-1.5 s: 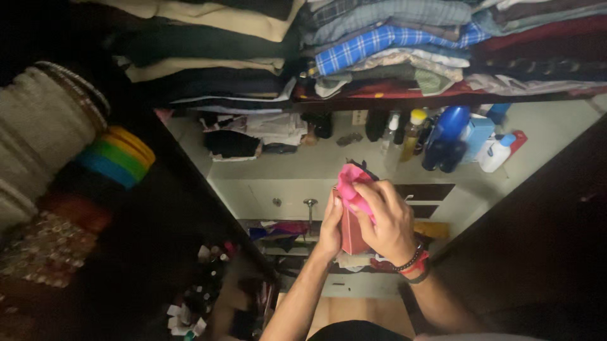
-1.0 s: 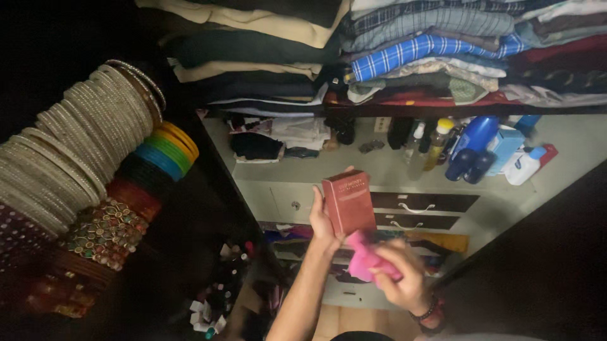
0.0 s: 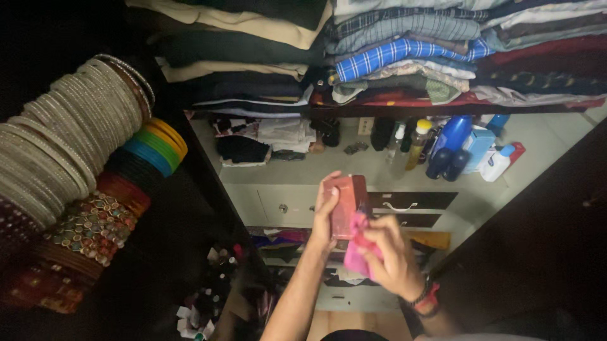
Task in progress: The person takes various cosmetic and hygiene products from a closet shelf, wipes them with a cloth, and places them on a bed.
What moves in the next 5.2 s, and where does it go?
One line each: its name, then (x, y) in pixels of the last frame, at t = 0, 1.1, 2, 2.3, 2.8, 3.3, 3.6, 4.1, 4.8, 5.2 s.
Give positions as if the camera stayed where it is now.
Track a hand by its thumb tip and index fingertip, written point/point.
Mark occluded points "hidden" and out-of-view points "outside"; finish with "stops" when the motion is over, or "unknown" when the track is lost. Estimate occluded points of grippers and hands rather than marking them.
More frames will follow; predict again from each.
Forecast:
pink and navy patterned cloth: (360, 248) (304, 237) outside outside outside outside outside (275, 303) (399, 200) (385, 191)
maroon perfume box: (345, 206) (306, 212) outside outside outside outside outside hidden hidden hidden
left hand: (337, 189)/(338, 171) (288, 218)/(297, 196) outside outside outside outside outside outside (320, 180)/(321, 181) (325, 135)/(323, 124)
right hand: (359, 248)/(365, 232) (310, 239)/(302, 224) outside outside outside outside outside (269, 303)/(257, 297) (401, 185)/(398, 176) (389, 183)/(390, 175)

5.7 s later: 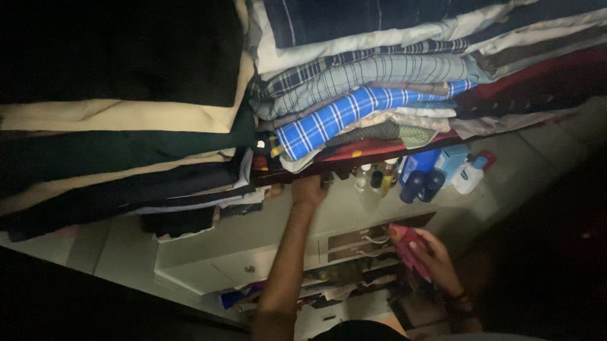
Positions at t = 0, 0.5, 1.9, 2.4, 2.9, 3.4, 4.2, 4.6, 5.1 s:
pink and navy patterned cloth: (410, 251) (407, 254) (431, 285) (422, 279) (418, 279) (408, 271) (381, 315) (412, 307) (394, 312)
small gold and brown box: hidden hidden hidden hidden hidden (332, 239) (353, 293) (389, 322) (366, 340)
metal wristwatch: (325, 179) hidden hidden hidden hidden (311, 183) stops
left hand: (330, 181)/(326, 170) (319, 174)/(319, 163) (334, 151)/(330, 136) (329, 147)/(323, 130) (320, 156)/(309, 139) (340, 243)/(328, 216) (340, 274)/(350, 261) (368, 305)/(379, 285) (352, 324)/(368, 303)
right hand: (412, 244)/(408, 234) (410, 247)/(407, 234) (434, 275)/(430, 262) (424, 274)/(416, 262) (420, 270)/(414, 257) (409, 264)/(406, 245) (385, 315)/(382, 306) (416, 301)/(413, 291) (398, 308)/(397, 300)

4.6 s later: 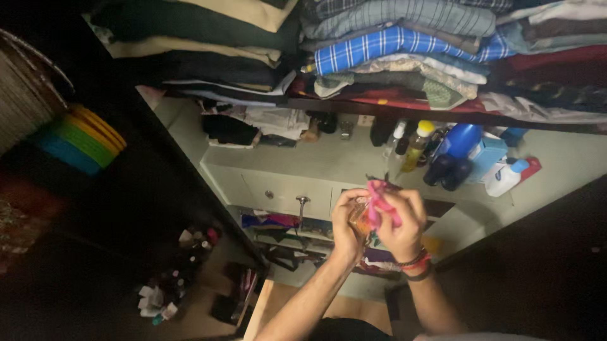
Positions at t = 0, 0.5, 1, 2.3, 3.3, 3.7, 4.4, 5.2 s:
pink and navy patterned cloth: (381, 207) (366, 208) (345, 206) (371, 211) (330, 239) (307, 265) outside outside
small gold and brown box: (360, 221) (336, 221) (319, 211) (337, 212) (337, 201) (239, 267) outside outside
left hand: (349, 203)/(364, 192) (331, 206)/(348, 197) (326, 207)/(337, 183) (353, 232)/(340, 176) (337, 208)/(330, 178) (243, 259)/(233, 250) outside outside
right hand: (386, 206)/(385, 192) (370, 208)/(371, 197) (348, 199)/(352, 187) (374, 203)/(381, 183) (327, 236)/(331, 219) (309, 252)/(299, 245) outside outside

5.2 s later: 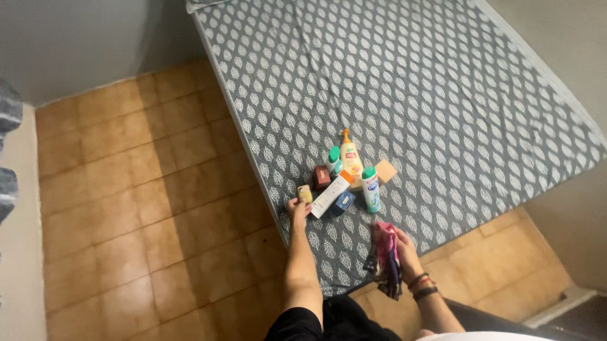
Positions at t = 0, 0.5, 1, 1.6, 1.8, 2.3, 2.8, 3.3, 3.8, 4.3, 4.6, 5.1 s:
pink and navy patterned cloth: (386, 258) (395, 234) (509, 332) outside outside outside outside outside outside outside outside outside
small gold and brown box: (304, 195) (305, 179) hidden hidden hidden hidden hidden hidden hidden hidden hidden hidden
left hand: (307, 190)/(299, 191) (321, 205)/(319, 202) (495, 314)/(510, 299) outside outside outside outside outside outside outside outside outside
right hand: (391, 233)/(383, 227) (423, 220)/(404, 211) outside/(552, 333) outside outside outside outside outside outside outside outside outside

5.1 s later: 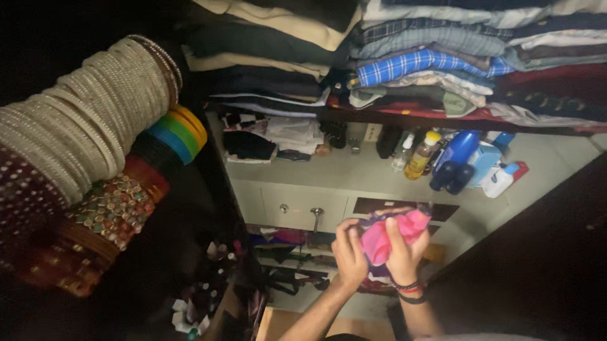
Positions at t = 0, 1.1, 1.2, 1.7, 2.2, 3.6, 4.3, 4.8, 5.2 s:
pink and navy patterned cloth: (391, 239) (411, 233) (415, 233) (424, 237) (410, 233) (424, 253) (353, 266) outside outside
clear bottle with black cap: hidden (381, 245) (383, 246) (393, 243) (383, 242) (400, 238) (325, 278) outside outside
left hand: (353, 232)/(355, 222) (387, 252)/(374, 221) (388, 249)/(374, 220) (392, 243)/(383, 218) (391, 239)/(386, 213) (428, 232)/(423, 220) (344, 281)/(333, 261) outside outside
right hand: (390, 221)/(395, 213) (416, 222)/(426, 194) (424, 223)/(427, 193) (431, 222)/(422, 197) (422, 214)/(415, 199) (426, 241)/(426, 229) (349, 251)/(338, 250) outside outside

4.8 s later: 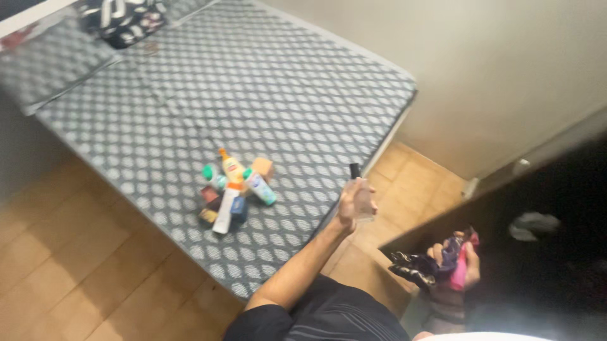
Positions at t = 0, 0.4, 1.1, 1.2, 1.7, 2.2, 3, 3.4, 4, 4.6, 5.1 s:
pink and navy patterned cloth: (442, 264) (335, 220) (273, 225) (269, 228) (263, 226) (270, 209) (368, 200) (448, 286) outside outside outside
clear bottle with black cap: (361, 195) (315, 204) (227, 210) (214, 217) (209, 222) (217, 203) (217, 203) hidden hidden hidden hidden
left hand: (359, 179)/(369, 186) (311, 201)/(317, 201) (224, 202)/(218, 204) (209, 208)/(205, 211) (203, 210)/(190, 213) (207, 219)/(201, 213) (359, 200)/(363, 191) (431, 271)/(440, 272) outside outside outside
right hand: (470, 247)/(467, 235) (352, 197)/(340, 197) (266, 204)/(264, 205) (262, 205)/(259, 207) (257, 204)/(256, 207) (269, 185)/(265, 192) (390, 201)/(383, 194) (478, 304)/(491, 291) outside outside outside

